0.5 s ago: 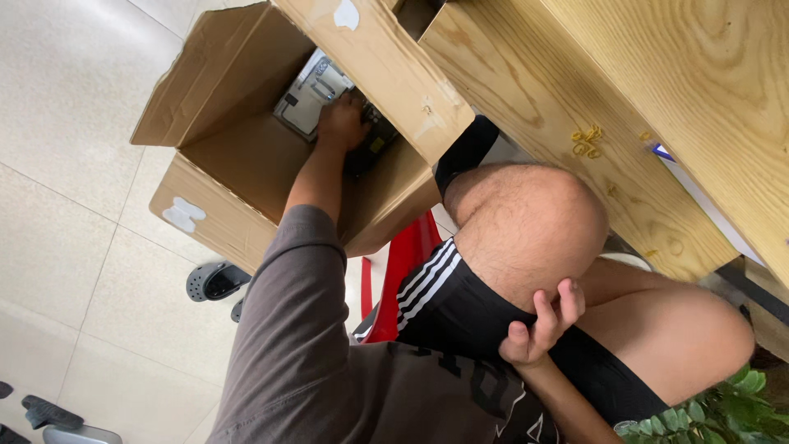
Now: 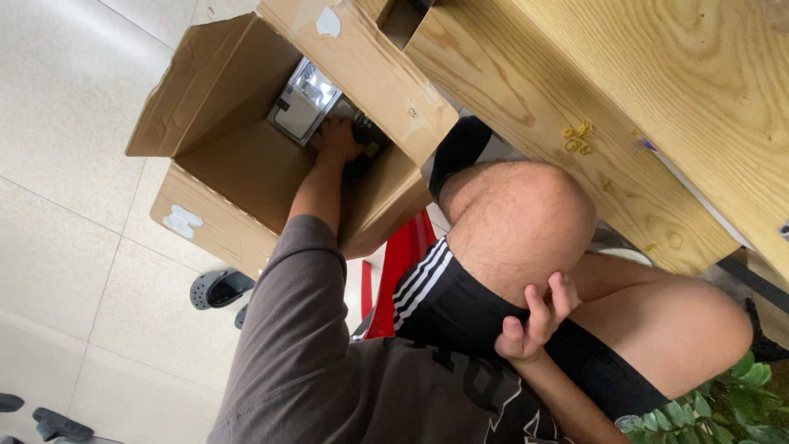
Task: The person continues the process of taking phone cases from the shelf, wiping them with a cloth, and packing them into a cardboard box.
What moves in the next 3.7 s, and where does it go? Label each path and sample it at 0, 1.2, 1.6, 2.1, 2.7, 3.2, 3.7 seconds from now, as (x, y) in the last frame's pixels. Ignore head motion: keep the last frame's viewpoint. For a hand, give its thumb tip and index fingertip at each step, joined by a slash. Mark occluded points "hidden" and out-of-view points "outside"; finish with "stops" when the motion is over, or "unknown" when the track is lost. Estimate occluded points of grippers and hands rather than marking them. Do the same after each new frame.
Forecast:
open cardboard box: (296, 142) (312, 236) (321, 164) outside stops
left hand: (375, 154)/(354, 124) (387, 245)/(385, 195) (359, 167)/(358, 135) (460, 208)/(461, 163) (580, 279)/(605, 256) unknown
right hand: (509, 329)/(528, 292) (471, 332)/(494, 289) (494, 316)/(509, 282) (575, 324)/(590, 355) (619, 310)/(659, 280) (612, 311)/(657, 290) (619, 304)/(655, 282)

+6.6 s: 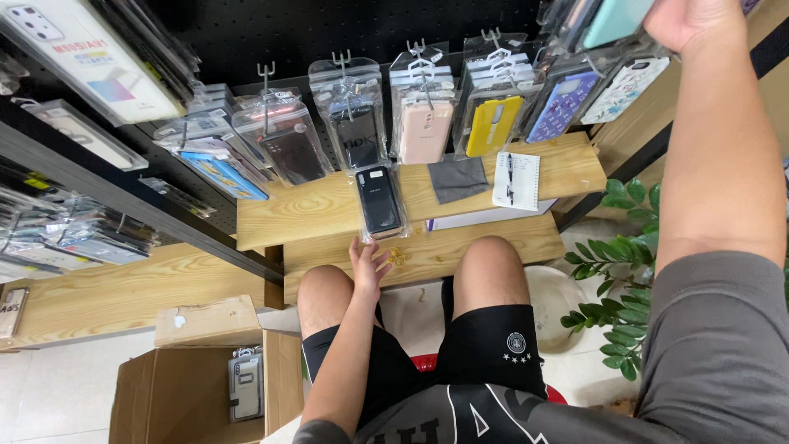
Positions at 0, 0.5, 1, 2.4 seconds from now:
left hand: (372, 246)/(358, 241) (373, 250)/(352, 249) (374, 257)/(351, 253) (316, 200)/(284, 200)

